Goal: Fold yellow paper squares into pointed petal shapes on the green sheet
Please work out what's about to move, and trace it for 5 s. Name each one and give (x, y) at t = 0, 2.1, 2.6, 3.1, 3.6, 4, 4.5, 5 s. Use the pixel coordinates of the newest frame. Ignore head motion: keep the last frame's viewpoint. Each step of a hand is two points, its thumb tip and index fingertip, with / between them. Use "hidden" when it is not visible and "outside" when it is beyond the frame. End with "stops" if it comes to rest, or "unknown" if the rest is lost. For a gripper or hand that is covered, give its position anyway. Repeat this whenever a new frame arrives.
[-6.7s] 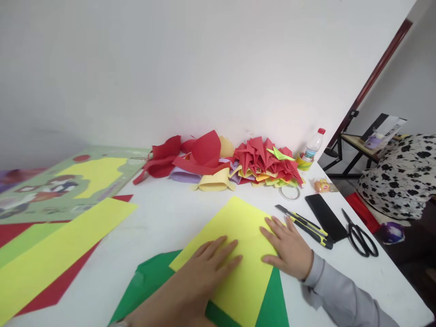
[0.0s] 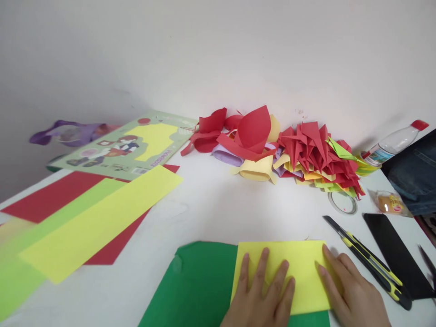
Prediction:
right hand: (323, 271)/(323, 249) (325, 264)/(322, 245) (325, 267)/(326, 246) (308, 295)/(301, 280) (298, 320)/(291, 301) outside/(289, 320) (320, 312)/(330, 325) (344, 309)/outside

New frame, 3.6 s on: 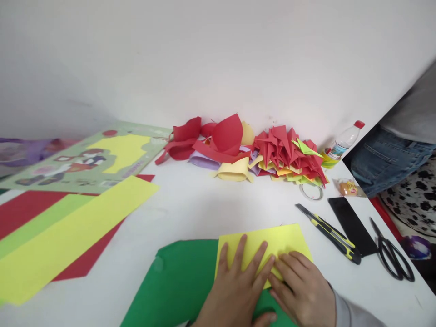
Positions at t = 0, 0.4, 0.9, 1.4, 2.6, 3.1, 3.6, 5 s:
yellow paper square: (264, 257) (260, 256) (260, 258) (260, 258) (260, 245) (279, 231) (247, 244) (259, 252)
left hand: (271, 314)/(276, 261) (272, 312)/(275, 261) (270, 309)/(280, 265) (266, 303)/(282, 268) (262, 286)/(271, 269) (214, 238)/(229, 228) (250, 285)/(263, 272) (227, 229)/(238, 237)
right hand: (271, 288)/(267, 276) (266, 298)/(266, 293) (292, 281)/(300, 289) (312, 276)/(319, 295) (277, 275)/(273, 273) (292, 255)/(287, 253) (277, 271)/(272, 266) (304, 231)/(299, 235)

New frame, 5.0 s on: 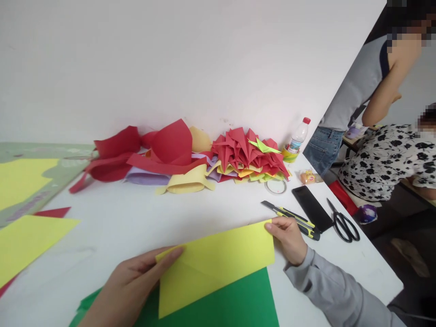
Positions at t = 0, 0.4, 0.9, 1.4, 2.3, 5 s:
left hand: (179, 247)/(195, 252) (191, 251)/(197, 256) (191, 253)/(196, 258) (191, 260)/(192, 263) (187, 249)/(193, 260) (190, 248)/(186, 268)
right hand: (264, 225)/(262, 231) (266, 224)/(263, 228) (265, 224)/(262, 226) (266, 224)/(262, 225) (266, 224)/(264, 224) (269, 217)/(269, 228)

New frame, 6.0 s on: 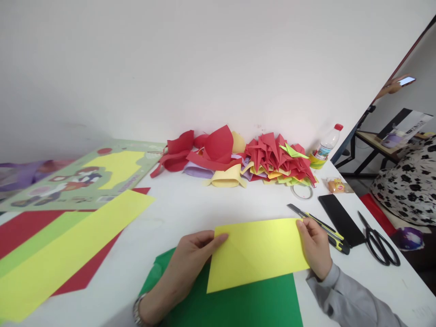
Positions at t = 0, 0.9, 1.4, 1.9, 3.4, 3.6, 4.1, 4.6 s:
yellow paper square: (259, 251) (259, 251) (258, 252) (259, 250) (248, 250) (249, 251) (263, 237) (270, 229)
left hand: (232, 233)/(228, 248) (233, 238)/(229, 248) (234, 239)/(226, 250) (234, 235)/(229, 247) (245, 283)/(257, 271) (248, 291)/(261, 275) (232, 264)/(241, 256) (217, 244)/(222, 240)
right hand: (298, 221)/(298, 231) (297, 221)/(298, 232) (297, 221)/(298, 232) (299, 221)/(299, 231) (266, 275)/(259, 274) (266, 277)/(260, 275) (281, 260)/(273, 257) (287, 250)/(279, 246)

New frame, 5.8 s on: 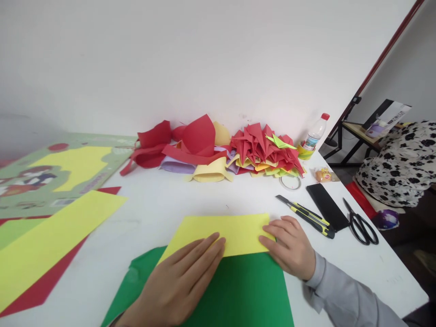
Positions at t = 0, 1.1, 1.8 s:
yellow paper square: (223, 236) (248, 229) (243, 230)
left hand: (204, 269)/(225, 255) (210, 258)/(228, 248) (238, 265)/(240, 260)
right hand: (271, 244)/(261, 239) (265, 252)/(258, 250) (267, 255)/(259, 250)

